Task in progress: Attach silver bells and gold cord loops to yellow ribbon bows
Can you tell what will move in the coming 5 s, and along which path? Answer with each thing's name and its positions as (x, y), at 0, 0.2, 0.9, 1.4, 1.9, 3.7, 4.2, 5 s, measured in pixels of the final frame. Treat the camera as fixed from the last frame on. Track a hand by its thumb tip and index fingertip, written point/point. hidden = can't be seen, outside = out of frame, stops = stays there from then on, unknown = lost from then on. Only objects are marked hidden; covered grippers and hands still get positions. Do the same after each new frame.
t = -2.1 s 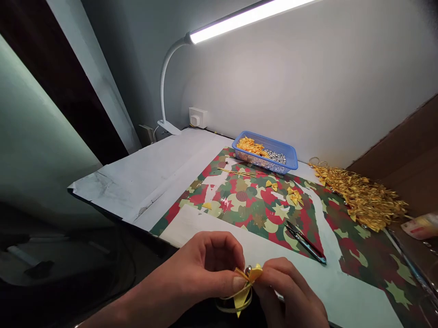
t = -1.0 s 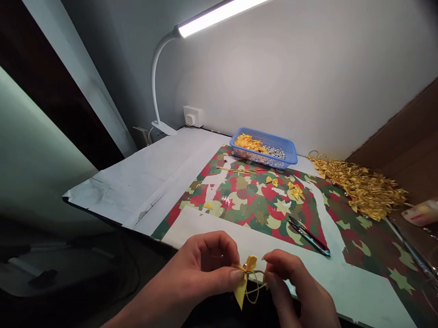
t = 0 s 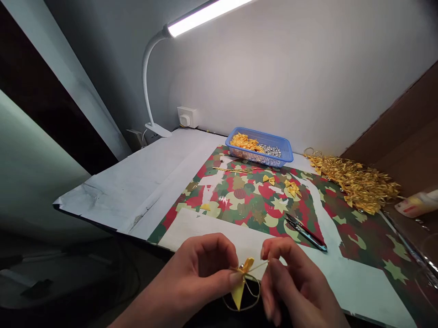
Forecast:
yellow ribbon bow with silver bell and gold cord: (242, 275) (239, 283) (239, 262) (244, 273) (246, 279) (252, 266) (248, 259) (248, 263)
left hand: (250, 273)/(236, 276) (241, 284)/(232, 275) (242, 262)/(233, 256) (250, 271)/(239, 267) (254, 276)/(241, 277) (256, 264)/(243, 264) (251, 259)/(240, 255) (253, 266)/(240, 260)
right hand: (268, 252)/(263, 274) (267, 251)/(266, 264) unknown

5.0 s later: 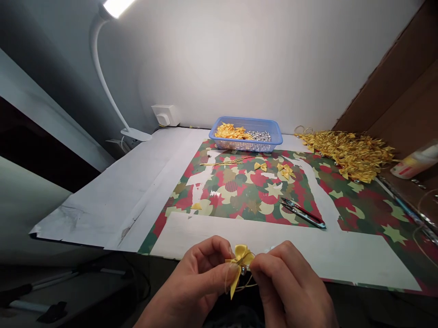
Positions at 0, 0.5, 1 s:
yellow ribbon bow with silver bell and gold cord: (239, 263) (240, 272) (240, 276)
left hand: (243, 266)/(230, 262) (240, 279)/(233, 267) (242, 285)/(234, 271)
right hand: (262, 268)/(253, 278) (261, 267)/(256, 285) (260, 270)/(258, 291)

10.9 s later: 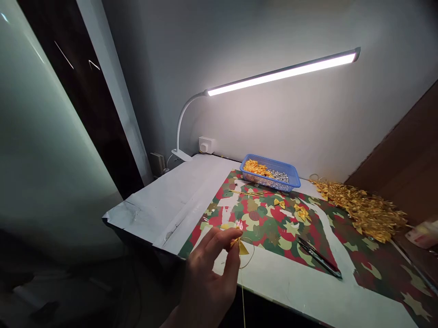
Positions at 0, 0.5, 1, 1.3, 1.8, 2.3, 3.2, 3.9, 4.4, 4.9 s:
yellow ribbon bow with silver bell and gold cord: (239, 244) (240, 243) (262, 274) (268, 274) (275, 268) (276, 263) (277, 258) (269, 258) (267, 256) (266, 255)
left hand: (233, 244)/(243, 239) (233, 244)/(239, 237) (256, 266)/(263, 249) (256, 273)/(271, 249) (258, 265)/(276, 261) (258, 257)/(270, 264) (270, 255)/(276, 268) (262, 254)/(270, 263) (264, 251)/(267, 258) (261, 251)/(265, 256)

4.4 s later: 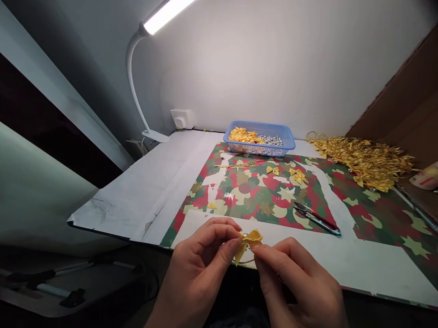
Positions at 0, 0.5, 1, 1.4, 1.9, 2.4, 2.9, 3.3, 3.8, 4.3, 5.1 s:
left hand: (243, 238)/(246, 248) (240, 238)/(244, 244) (243, 240)/(246, 247) (250, 238)/(250, 254) (242, 240)/(248, 248) (246, 237)/(248, 250) (248, 242)/(253, 244) (252, 245)/(257, 250) (258, 235)/(250, 261) (257, 237)/(257, 256) (259, 227)/(257, 253)
right hand: (262, 260)/(251, 252) (264, 257)/(251, 251) (263, 256)/(250, 252) (266, 255)/(252, 253) (267, 255)/(253, 252) (270, 254)/(252, 249) (271, 254)/(258, 255) (270, 253)/(258, 252) (274, 249)/(260, 248) (269, 250)/(261, 255) (276, 250)/(262, 249)

